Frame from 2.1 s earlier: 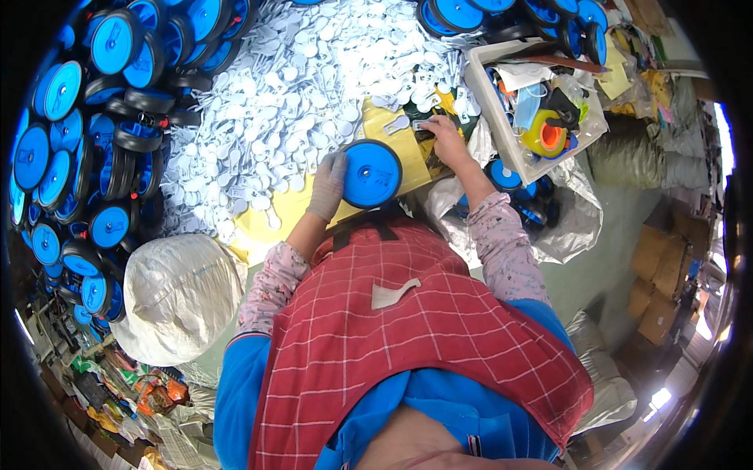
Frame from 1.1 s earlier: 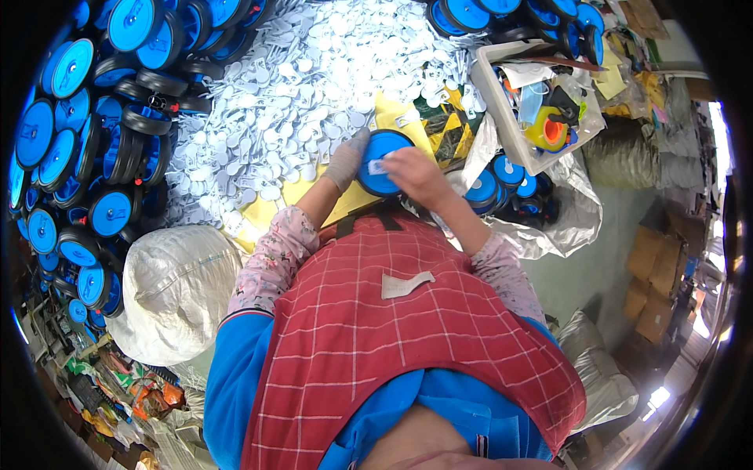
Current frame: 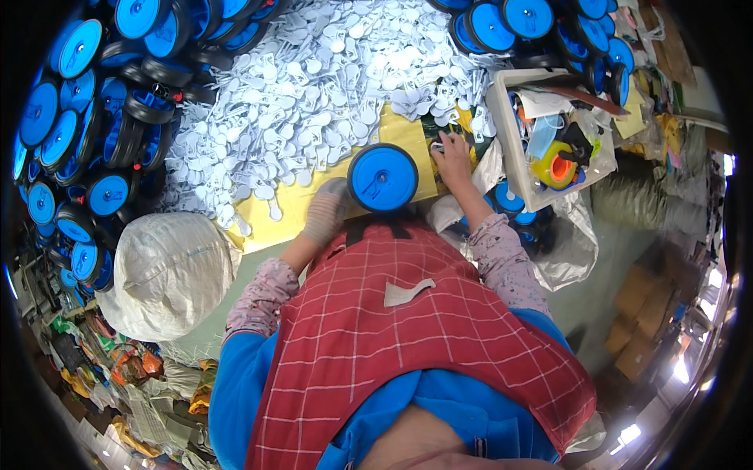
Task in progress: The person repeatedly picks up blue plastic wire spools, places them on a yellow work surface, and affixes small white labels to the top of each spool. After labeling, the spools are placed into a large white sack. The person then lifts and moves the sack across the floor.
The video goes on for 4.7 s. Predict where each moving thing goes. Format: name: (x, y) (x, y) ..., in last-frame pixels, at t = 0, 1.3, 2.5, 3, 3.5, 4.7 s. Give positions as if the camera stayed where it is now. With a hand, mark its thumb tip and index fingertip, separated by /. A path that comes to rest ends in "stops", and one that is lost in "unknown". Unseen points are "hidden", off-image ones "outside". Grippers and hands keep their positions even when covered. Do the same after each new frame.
blue double wheel with black rims: (382, 179) (398, 169) (535, 225) stops
blue double wheel with black rims: hidden outside (400, 50) (378, 181) stops
small white plastic label: (438, 147) (392, 166) (536, 227) stops
small white plastic label: hidden hidden (447, 129) (426, 166) (426, 162) hidden
left hand: (350, 198)/(349, 184) (383, 165)/(381, 157) (392, 68)/(389, 59) (390, 146)/(386, 136) (354, 170)/(365, 168) (356, 204)/(352, 185)
right hand: (434, 149)/(438, 131) (388, 170)/(402, 136) (453, 130)/(453, 124) (440, 169)/(439, 167) (420, 178)/(422, 163) (426, 164)/(427, 145)

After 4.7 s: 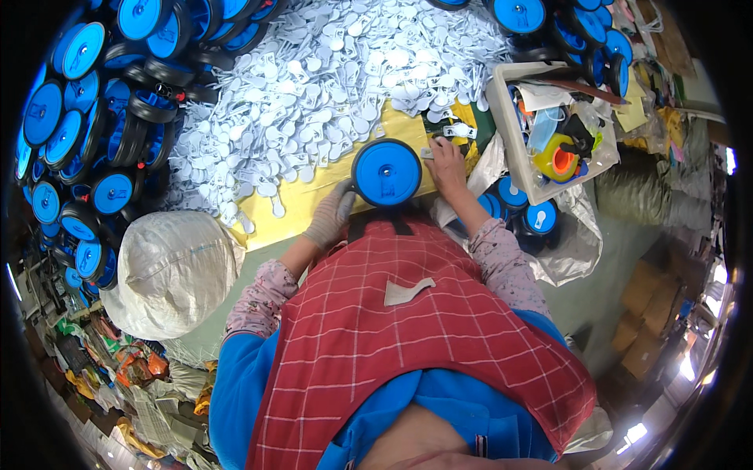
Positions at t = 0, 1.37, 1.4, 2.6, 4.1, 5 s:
blue double wheel with black rims: (386, 173) (530, 236) (530, 232) hidden hidden hidden
blue double wheel with black rims: hidden outside outside (396, 169) (410, 166) (405, 169)
small white plastic label: (428, 153) (526, 248) (525, 246) hidden hidden hidden
small white plastic label: hidden hidden hidden hidden (424, 170) (403, 167)
left hand: (360, 199)/(356, 180) (272, 13)/(263, 9) (275, 6)/(264, 4) (381, 180)/(384, 162) (388, 140)/(398, 149) (393, 164)/(390, 152)
right hand: (430, 160)/(431, 140) (507, 227)/(506, 221) (509, 221)/(509, 217) (387, 183)/(388, 172) (428, 183)/(427, 167) (400, 167)/(416, 136)

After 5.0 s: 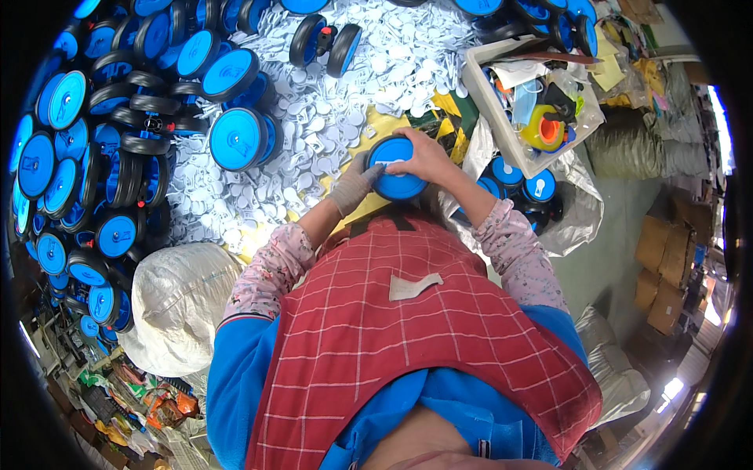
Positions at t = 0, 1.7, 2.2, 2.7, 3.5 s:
blue double wheel with black rims: (397, 168) (513, 208) stops
blue double wheel with black rims: (326, 45) (394, 173) (391, 175) (391, 169) (391, 159)
small white plastic label: (394, 166) (515, 212) stops
small white plastic label: hidden (427, 147) (385, 174) hidden hidden
small white plastic label: hidden hidden hidden (443, 109) (401, 151)
left hand: (383, 165)/(379, 155) (368, 163)/(367, 164) (380, 178)/(373, 165) (384, 205)/(391, 183) (361, 140)/(373, 155)
right hand: (391, 166)/(400, 134) (430, 160)/(433, 143) (387, 180)/(388, 138) (443, 120)/(447, 108) (413, 162)/(408, 148)

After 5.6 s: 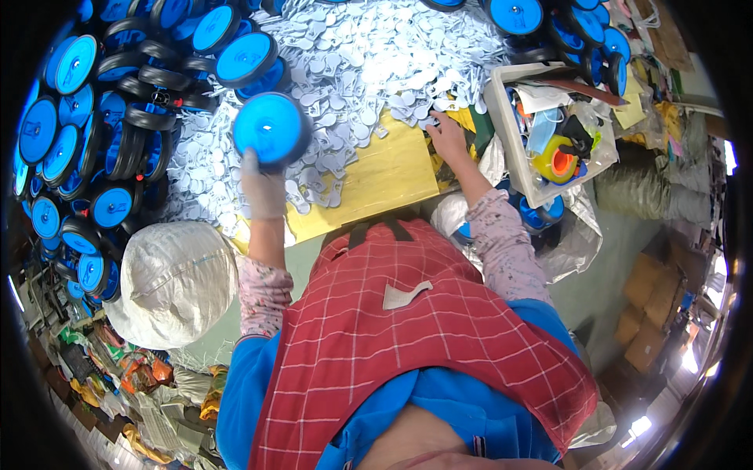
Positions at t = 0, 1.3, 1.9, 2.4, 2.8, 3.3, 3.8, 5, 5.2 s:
blue double wheel with black rims: (269, 129) (390, 173) (392, 162) (396, 174) (395, 171) (394, 172) (400, 171) hidden hidden
blue double wheel with black rims: (249, 62) (249, 62) (249, 62) (249, 62) (249, 62) (249, 62) (249, 62) (374, 153) (395, 181)
small white plastic label: (427, 122) (382, 174) hidden hidden hidden hidden hidden hidden hidden
small white plastic label: hidden hidden (444, 102) (449, 125) (433, 142) (441, 137) (390, 172) hidden hidden
small white plastic label: hidden hidden hidden hidden hidden hidden hidden (431, 125) (439, 138)
left hand: (251, 149)/(260, 135) (378, 174)/(369, 158) (388, 205)/(394, 185) (371, 182)/(359, 158) (379, 152)/(373, 155) (369, 158)/(380, 157) (377, 163)/(384, 157) (329, 143)/(337, 137) (380, 157)/(377, 151)
right hand: (428, 132)/(431, 120) (385, 179)/(384, 135) (436, 110)/(441, 100) (447, 130)/(456, 122) (437, 138)/(436, 126) (440, 147)/(451, 131) (391, 189)/(391, 171) (438, 141)/(438, 127) (437, 149)/(446, 130)

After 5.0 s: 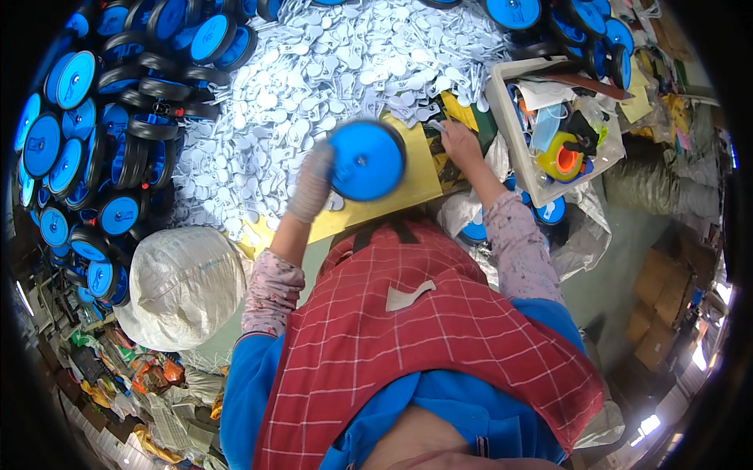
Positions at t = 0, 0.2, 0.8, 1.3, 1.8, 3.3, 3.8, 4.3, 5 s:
blue double wheel with black rims: (365, 160) (396, 180) (394, 179) (387, 179) (390, 178) (402, 184) (408, 174) (406, 178) (527, 256)
small white plastic label: (434, 125) (443, 137) (447, 157) (434, 167) (442, 176) hidden hidden hidden hidden
small white plastic label: hidden hidden hidden hidden hidden hidden (437, 165) (405, 170) (520, 254)
left hand: (329, 147)/(338, 140) (381, 159)/(379, 153) (364, 164)/(376, 163) (356, 167)/(369, 164) (357, 163)/(374, 163) (384, 208)/(390, 192) (411, 151)/(405, 140) (388, 171)/(383, 171) (420, 219)/(421, 216)
right hand: (442, 140)/(442, 127) (442, 149)/(449, 129) (444, 164)/(446, 152) (437, 169)/(432, 157) (455, 178)/(440, 165) (446, 93)/(436, 80) (426, 183)/(440, 162) (390, 179)/(401, 150) (540, 243)/(546, 230)

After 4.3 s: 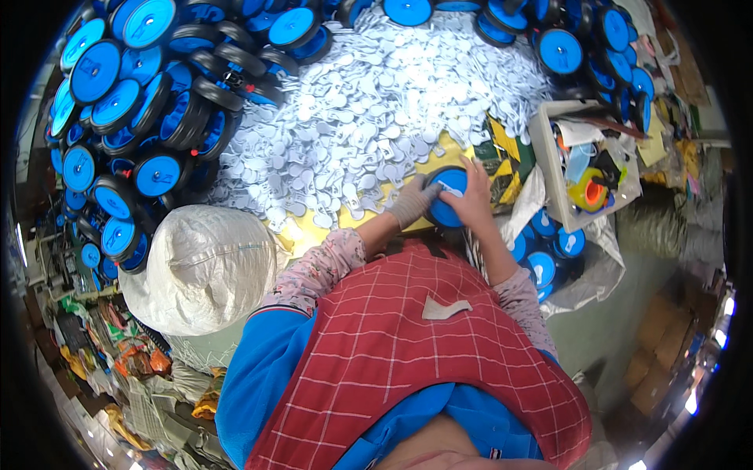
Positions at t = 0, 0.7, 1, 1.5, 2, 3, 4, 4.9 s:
blue double wheel with black rims: (451, 196) (552, 279) (566, 252) (566, 252) hidden hidden hidden hidden
small white plastic label: (449, 189) (547, 277) (568, 250) (568, 250) hidden hidden hidden hidden
large white woven sack: (549, 253) (549, 253) (531, 246) (523, 245) (525, 252) (535, 269) (498, 252) (562, 319)
left hand: (440, 184)/(432, 186) (465, 232)/(463, 232) (474, 247)/(466, 233) (488, 265)/(477, 261) (454, 263)/(449, 260) (460, 302)/(458, 295) (440, 301)/(435, 292) (463, 437)/(442, 420)
right hand: (444, 191)/(457, 166) (569, 264)/(574, 253) (556, 297)/(565, 309) (515, 314)/(507, 317) (519, 313)/(512, 322) (592, 248)/(592, 239) (579, 254)/(578, 251) (618, 339)/(610, 339)

